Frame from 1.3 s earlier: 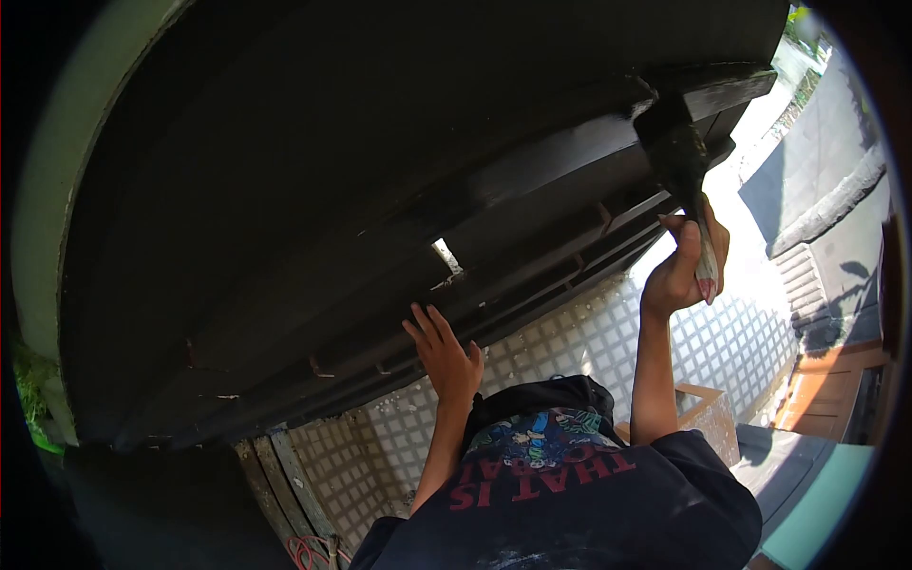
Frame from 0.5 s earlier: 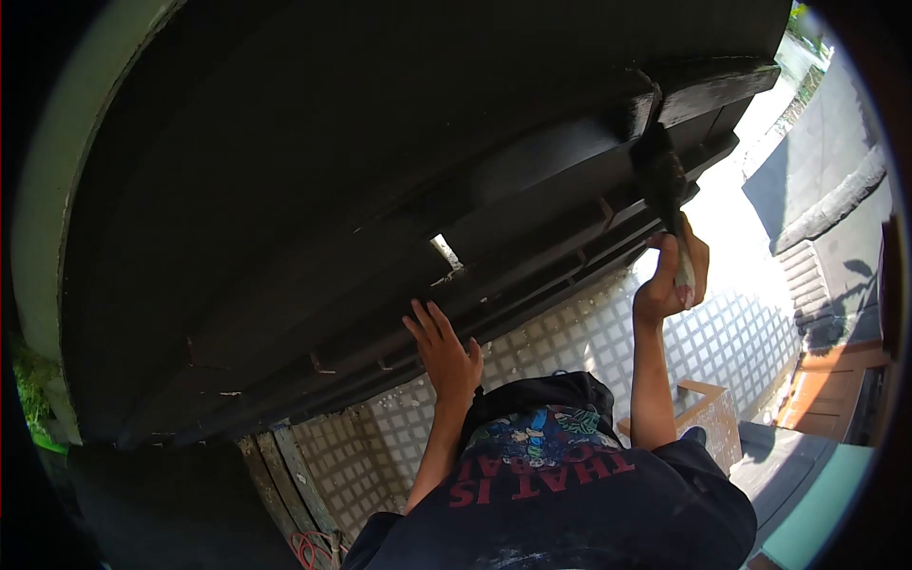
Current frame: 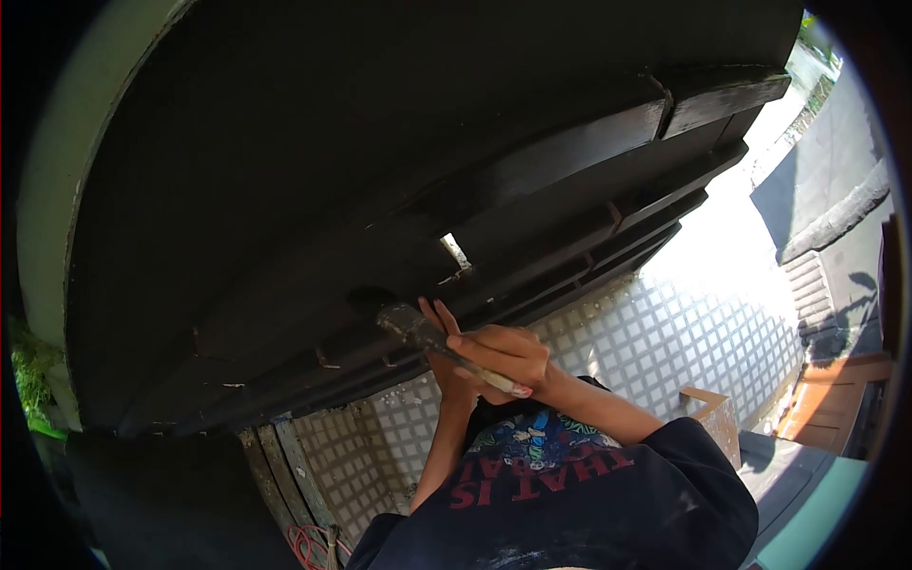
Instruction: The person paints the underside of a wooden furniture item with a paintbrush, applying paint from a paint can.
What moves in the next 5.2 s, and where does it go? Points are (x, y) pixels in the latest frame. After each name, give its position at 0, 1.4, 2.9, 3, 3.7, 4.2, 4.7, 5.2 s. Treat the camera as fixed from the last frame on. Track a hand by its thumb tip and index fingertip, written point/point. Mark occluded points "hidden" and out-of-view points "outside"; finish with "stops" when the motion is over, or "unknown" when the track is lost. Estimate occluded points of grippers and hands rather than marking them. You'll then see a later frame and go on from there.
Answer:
paintbrush with red-tipped handle: (435, 341) (702, 202) (606, 54) (523, 63) (712, 54) (640, 66) (653, 92) (685, 206)
right hand: (467, 358)/(459, 335) (715, 228)/(718, 204) (596, 70)/(614, 64) (520, 96)/(545, 82) (715, 24)/(712, 27) (649, 14)/(638, 26) (625, 88)/(630, 81) (698, 233)/(701, 217)

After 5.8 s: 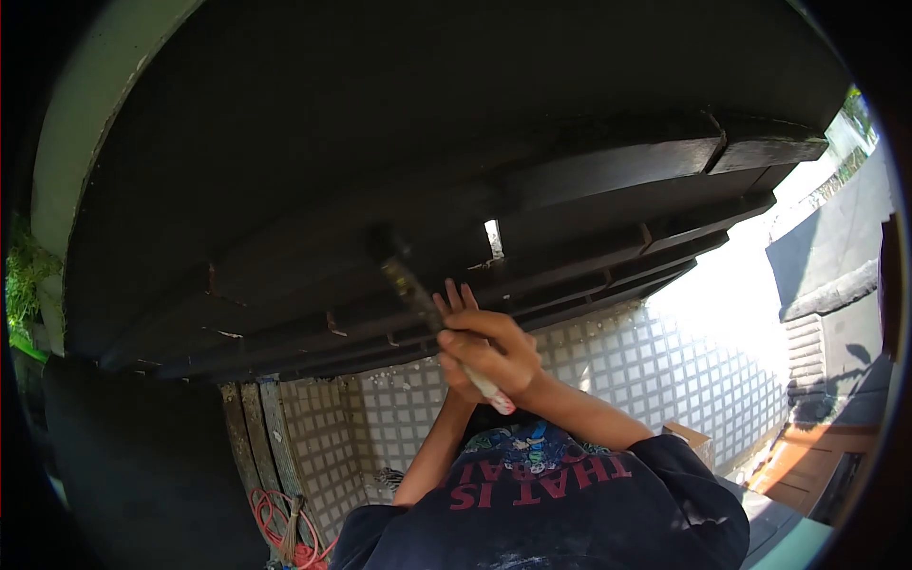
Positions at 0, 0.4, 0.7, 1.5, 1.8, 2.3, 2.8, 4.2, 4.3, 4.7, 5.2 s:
paintbrush with red-tipped handle: (430, 313) (585, 248) (691, 242) (485, 269) (629, 226) (411, 315) (673, 244) (662, 234) (658, 247) (457, 303) (591, 258)
right hand: (437, 351)/(438, 338) (599, 278)/(609, 258) (701, 273)/(707, 251) (503, 297)/(507, 269) (651, 262)/(657, 234) (434, 357)/(427, 328) (671, 285)/(683, 252) (666, 276)/(676, 248) (653, 284)/(668, 257) (460, 340)/(464, 319) (589, 298)/(604, 278)

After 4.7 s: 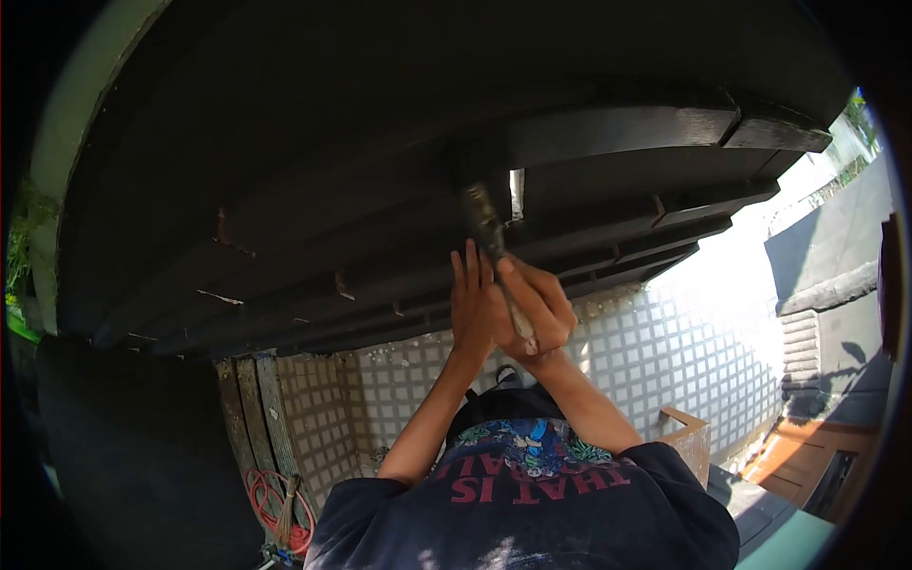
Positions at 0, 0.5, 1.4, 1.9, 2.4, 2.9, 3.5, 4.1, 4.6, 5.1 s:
paintbrush with red-tipped handle: (493, 245) (620, 212) (566, 220) (773, 166) (689, 111) (689, 94) (721, 105) (761, 100) (779, 119) (792, 117)
right hand: (493, 285)/(501, 261) (618, 251)/(632, 232) (570, 257)/(579, 238) (806, 185)/(796, 170) (679, 95)/(691, 115) (702, 75)/(696, 97) (718, 88)/(734, 109) (769, 83)/(765, 102) (790, 105)/(786, 126) (801, 101)/(797, 119)

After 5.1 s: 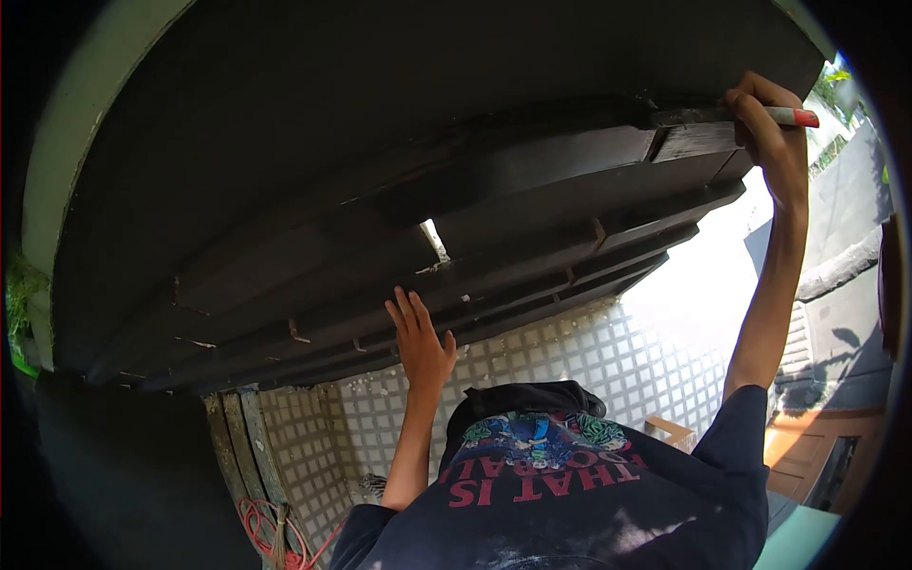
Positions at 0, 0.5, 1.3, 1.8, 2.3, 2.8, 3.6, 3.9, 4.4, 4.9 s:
paintbrush with red-tipped handle: (724, 115) (656, 107) (630, 76) (648, 85) (536, 62) (679, 88) (627, 66) (443, 86) (601, 90) (508, 85)
right hand: (734, 93)/(732, 116) (668, 82)/(671, 107) (653, 44)/(660, 67) (635, 53)/(658, 77) outside/(541, 46) (666, 35)/(684, 65) (563, 61)/(646, 79) (361, 79)/(457, 99) (591, 24)/(606, 58) (462, 85)/(516, 84)

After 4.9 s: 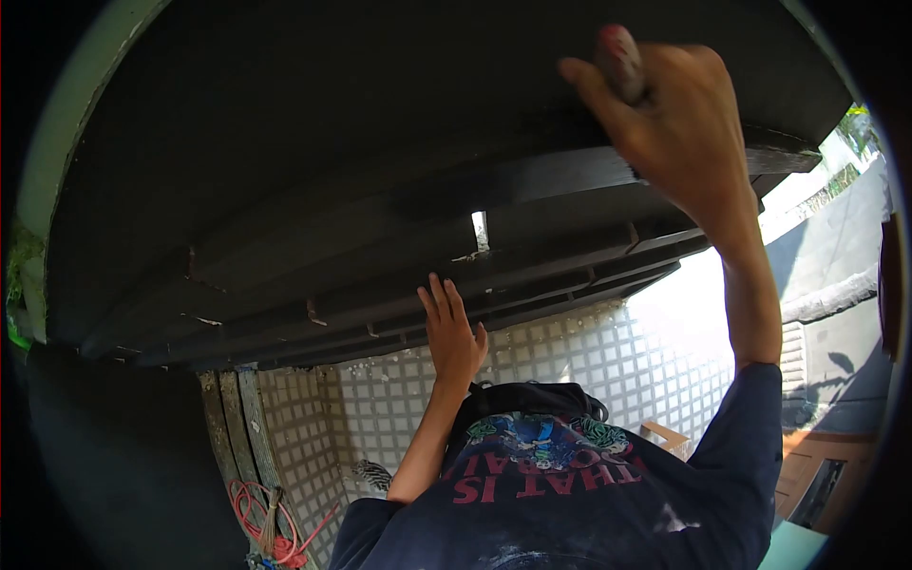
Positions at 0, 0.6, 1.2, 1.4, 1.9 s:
paintbrush with red-tipped handle: (621, 88) (658, 97) (577, 88) (453, 150) (587, 321)
right hand: (579, 78)/(625, 89) (655, 41)/(663, 72) (495, 67)/(540, 98) (372, 132)/(434, 159) (610, 300)/(600, 315)

